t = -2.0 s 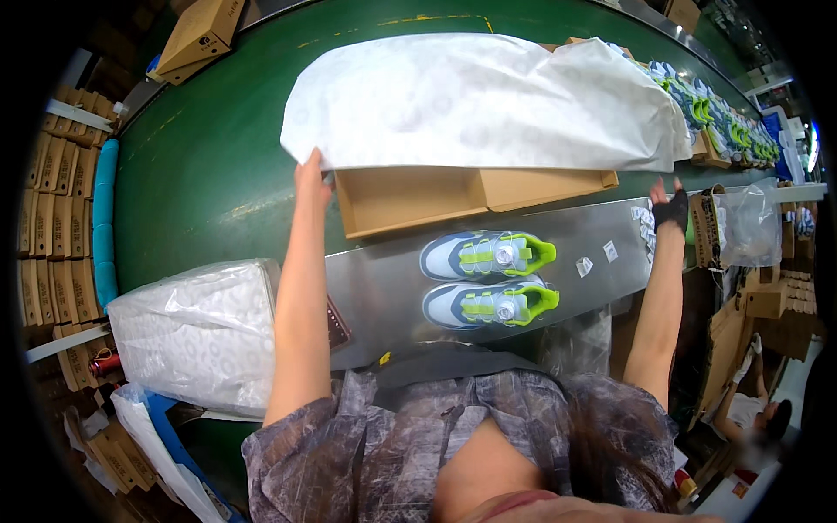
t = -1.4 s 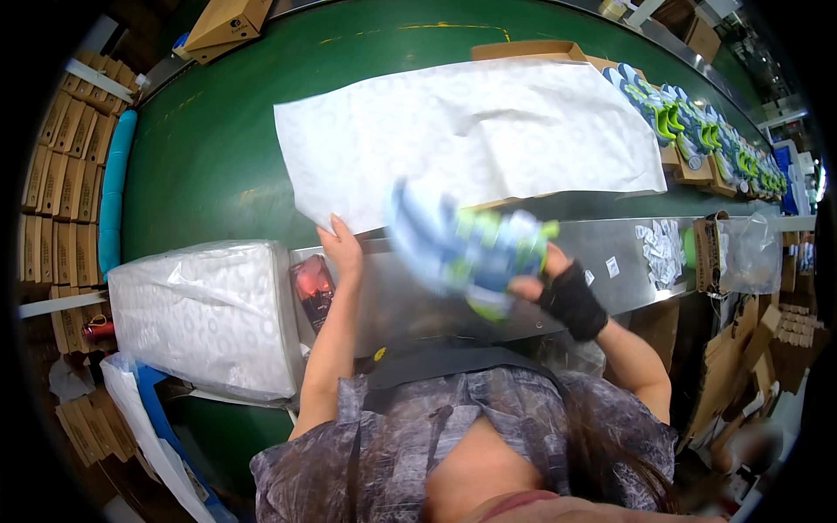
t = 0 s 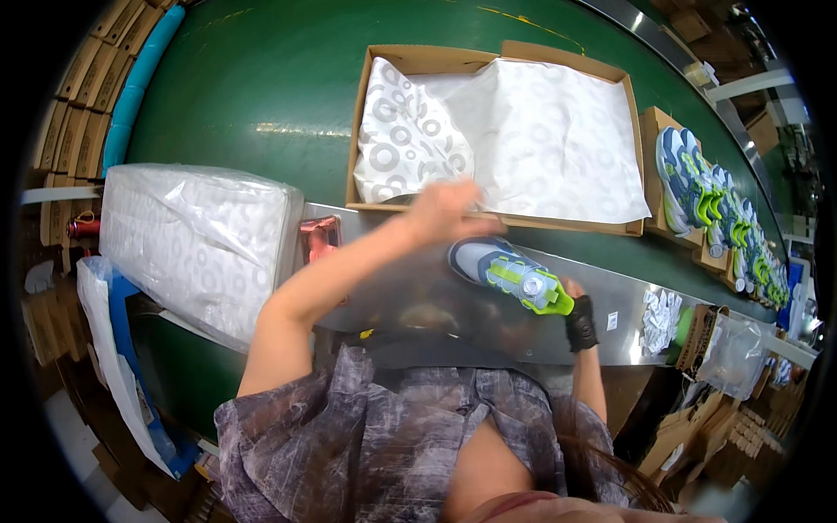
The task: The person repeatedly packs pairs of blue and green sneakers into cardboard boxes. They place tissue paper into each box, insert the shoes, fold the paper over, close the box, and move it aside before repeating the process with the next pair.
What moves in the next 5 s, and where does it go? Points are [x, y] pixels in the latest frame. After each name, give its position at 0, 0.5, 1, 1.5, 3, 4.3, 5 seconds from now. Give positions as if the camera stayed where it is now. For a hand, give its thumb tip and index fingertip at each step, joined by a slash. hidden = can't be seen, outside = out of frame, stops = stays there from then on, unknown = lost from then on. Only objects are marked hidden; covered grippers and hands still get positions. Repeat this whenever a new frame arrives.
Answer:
cardboard shoe box: [494, 137] [494, 137] [527, 127] [463, 132] [218, 447] hidden hidden
blue and green sneaker: [510, 275] [470, 164] [484, 128] hidden hidden hidden hidden
cardboard shoe box: [658, 177] [658, 177] [658, 177] [658, 177] [658, 177] [658, 177] [575, 165]
left hand: [486, 233]/[476, 201] [452, 200]/[438, 165] [472, 135]/[472, 147] [418, 134]/[409, 133] [402, 291]/[409, 292] [528, 258]/[503, 257] [519, 237]/[511, 205]
right hand: [573, 281]/[566, 278] [535, 257]/[508, 253] [551, 216]/[562, 211] [534, 226]/[517, 186] [570, 250]/[590, 227] [590, 242]/[598, 207] [668, 255]/[669, 246]

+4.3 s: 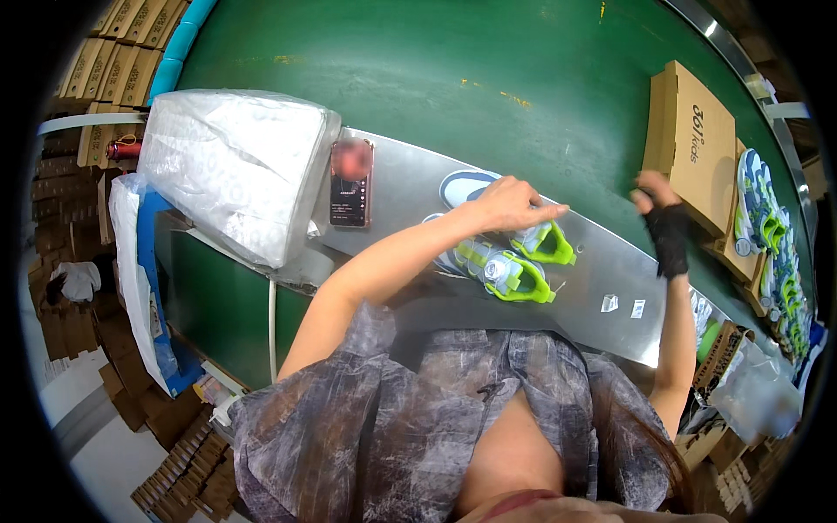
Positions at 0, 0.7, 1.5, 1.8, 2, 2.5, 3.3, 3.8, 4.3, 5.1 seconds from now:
cardboard shoe box: [691, 146] [625, 132] [567, 125] stops
blue and green sneaker: [494, 267] [494, 267] [494, 267] [494, 267] [494, 267] [494, 267] [494, 267] [480, 248] [692, 172] hidden
patterned white tissue sheet: hidden hidden [232, 165] [231, 175] [197, 173] [437, 47] [600, 92] [613, 122] [537, 89] [539, 76]
small white sachet: [609, 303] [609, 303] [563, 144] [497, 106] [497, 106] hidden hidden hidden hidden hidden
left hand: [561, 211]/[537, 210] [555, 188]/[552, 155] [262, 171]/[252, 170] [239, 172]/[238, 177] [159, 169]/[165, 173] [599, 46]/[581, 11] [408, 44]/[413, 69] [419, 102]/[420, 112] [394, 98]/[397, 116] [519, 112]/[517, 91]
right hand: [630, 217]/[643, 182] [708, 251]/[711, 244] [573, 188]/[586, 156] [510, 184]/[510, 155] [505, 182]/[512, 149] [598, 93]/[629, 77] [735, 262]/[758, 281] [510, 291]/[515, 282] [707, 190]/[685, 172] [575, 159]/[590, 138]

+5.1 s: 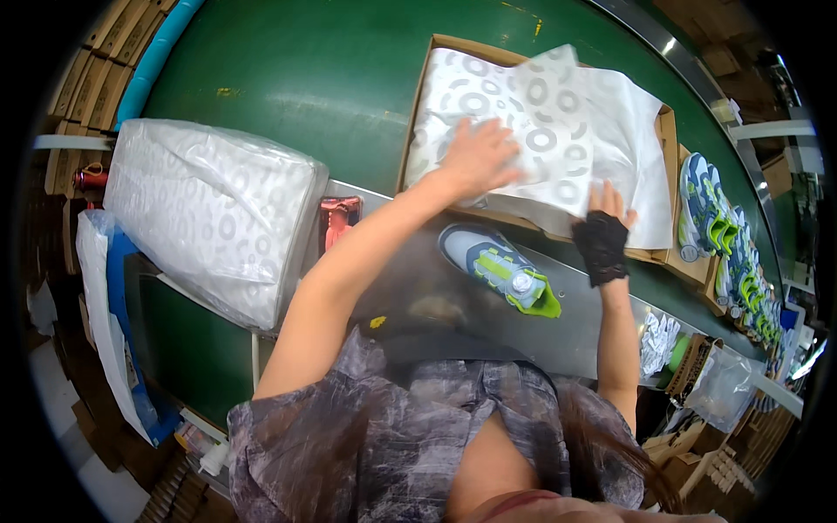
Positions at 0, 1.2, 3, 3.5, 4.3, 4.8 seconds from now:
cardboard shoe box: [539, 150] [539, 150] [213, 250] [198, 390] hidden hidden
blue and green sneaker: [500, 269] [496, 116] hidden hidden hidden hidden
patterned white tissue sheet: [536, 137] [588, 156] hidden hidden hidden hidden
small white sachet: [615, 340] [615, 340] [615, 340] [611, 336] [456, 271] [447, 274]
left hand: [516, 175]/[512, 149] [502, 106]/[492, 113] [201, 313]/[194, 283] [292, 282]/[307, 271] [466, 272]/[464, 281] [463, 280]/[461, 281]
right hand: [562, 216]/[578, 196] [546, 284]/[547, 266] [566, 297]/[583, 281] [609, 333]/[613, 329] [641, 249]/[662, 237] [657, 233]/[672, 226]

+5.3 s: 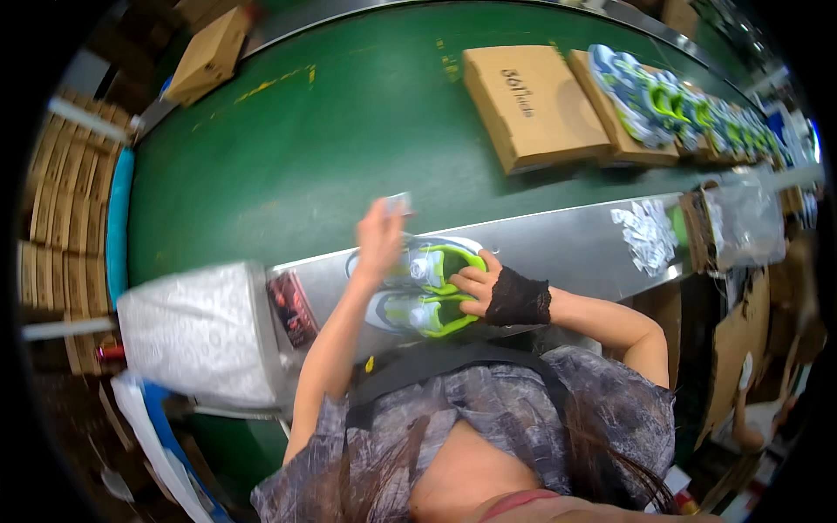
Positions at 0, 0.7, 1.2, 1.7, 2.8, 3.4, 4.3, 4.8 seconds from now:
small white sachet: [398, 204] [428, 209] [414, 212] [403, 215] hidden hidden hidden hidden
cardboard shoe box: [534, 105] [458, 125] [396, 175] stops
blue and green sneaker: [421, 312] [416, 319] [416, 319] [416, 319] [416, 319] [416, 319] [412, 316] [379, 159]
blue and green sneaker: [429, 264] [407, 272] stops
patterned white tissue sheet: hidden hidden hidden [203, 347] [245, 227] [418, 160] [443, 138] [337, 154]
left hand: [394, 210]/[395, 210] [417, 214]/[419, 220] [394, 226]/[385, 215] [226, 343]/[221, 348] [284, 148]/[284, 137] [293, 202]/[264, 198] [318, 219]/[319, 217] [266, 186]/[269, 179]
right hand: [478, 311]/[475, 302] [503, 175]/[502, 127] [563, 224]/[564, 221] [522, 257]/[537, 235] [344, 181]/[358, 145] [634, 154]/[655, 151] [458, 323]/[454, 318] [385, 172]/[393, 160]

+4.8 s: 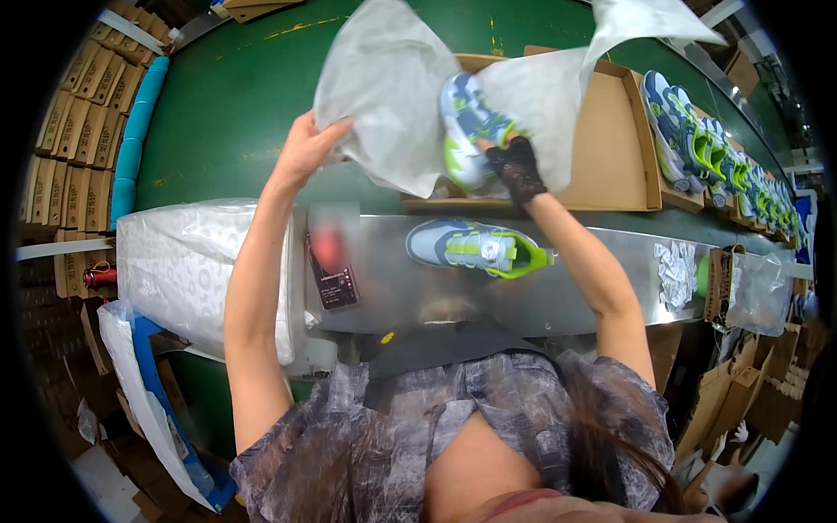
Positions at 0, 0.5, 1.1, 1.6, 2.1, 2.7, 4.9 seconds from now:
cardboard shoe box: [562, 137] [562, 137] [562, 137] [562, 137] [562, 137] [443, 124] [252, 459]
blue and green sneaker: [476, 248] [476, 248] [476, 248] [475, 239] [442, 138] hidden hidden
patterned white tissue sheet: [438, 111] [492, 112] [473, 134] [473, 134] [473, 134] hidden hidden
left hand: [350, 122]/[352, 115] [468, 146]/[462, 125] [457, 233]/[451, 190] [456, 274]/[448, 222] [445, 133]/[426, 144] [406, 142]/[390, 145] [458, 282]/[455, 287]
right hand: [479, 145]/[486, 135] [529, 179]/[549, 154] [582, 235]/[581, 221] [553, 238]/[539, 241] [530, 230]/[527, 220] [519, 196]/[492, 163] unknown

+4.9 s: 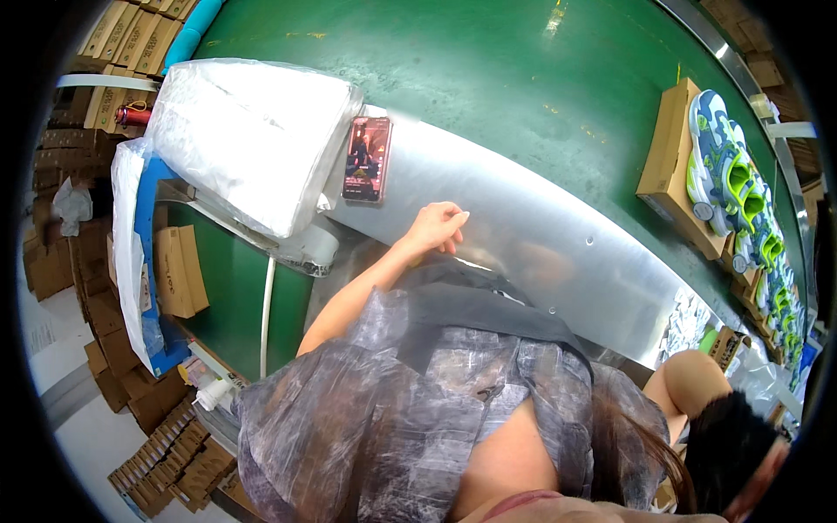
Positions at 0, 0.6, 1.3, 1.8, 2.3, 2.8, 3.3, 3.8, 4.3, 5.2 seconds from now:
cardboard shoe box: [671, 170] [671, 170] [671, 170] [671, 170] [671, 139] [609, 132] [605, 127] stops
pair of blue and green sneakers: [717, 160] [715, 155] [636, 173] [492, 219] stops
small white sachet: hidden hidden hidden hidden hidden hidden [621, 276] [649, 264] [534, 72] hidden
bunch of white sachets: hidden hidden hidden hidden hidden [684, 306] [636, 297] [624, 286] stops
patterned white tissue sheet: hidden hidden hidden hidden hidden hidden hidden hidden [227, 129] [516, 54]
left hand: [468, 216]/[463, 223] [467, 211]/[464, 227] [458, 172]/[459, 179] [579, 187]/[551, 193] [586, 179]/[584, 135] [530, 151]/[504, 149] [509, 123]/[507, 124] [279, 116]/[276, 115] [251, 154]/[250, 153] [483, 67]/[478, 26]

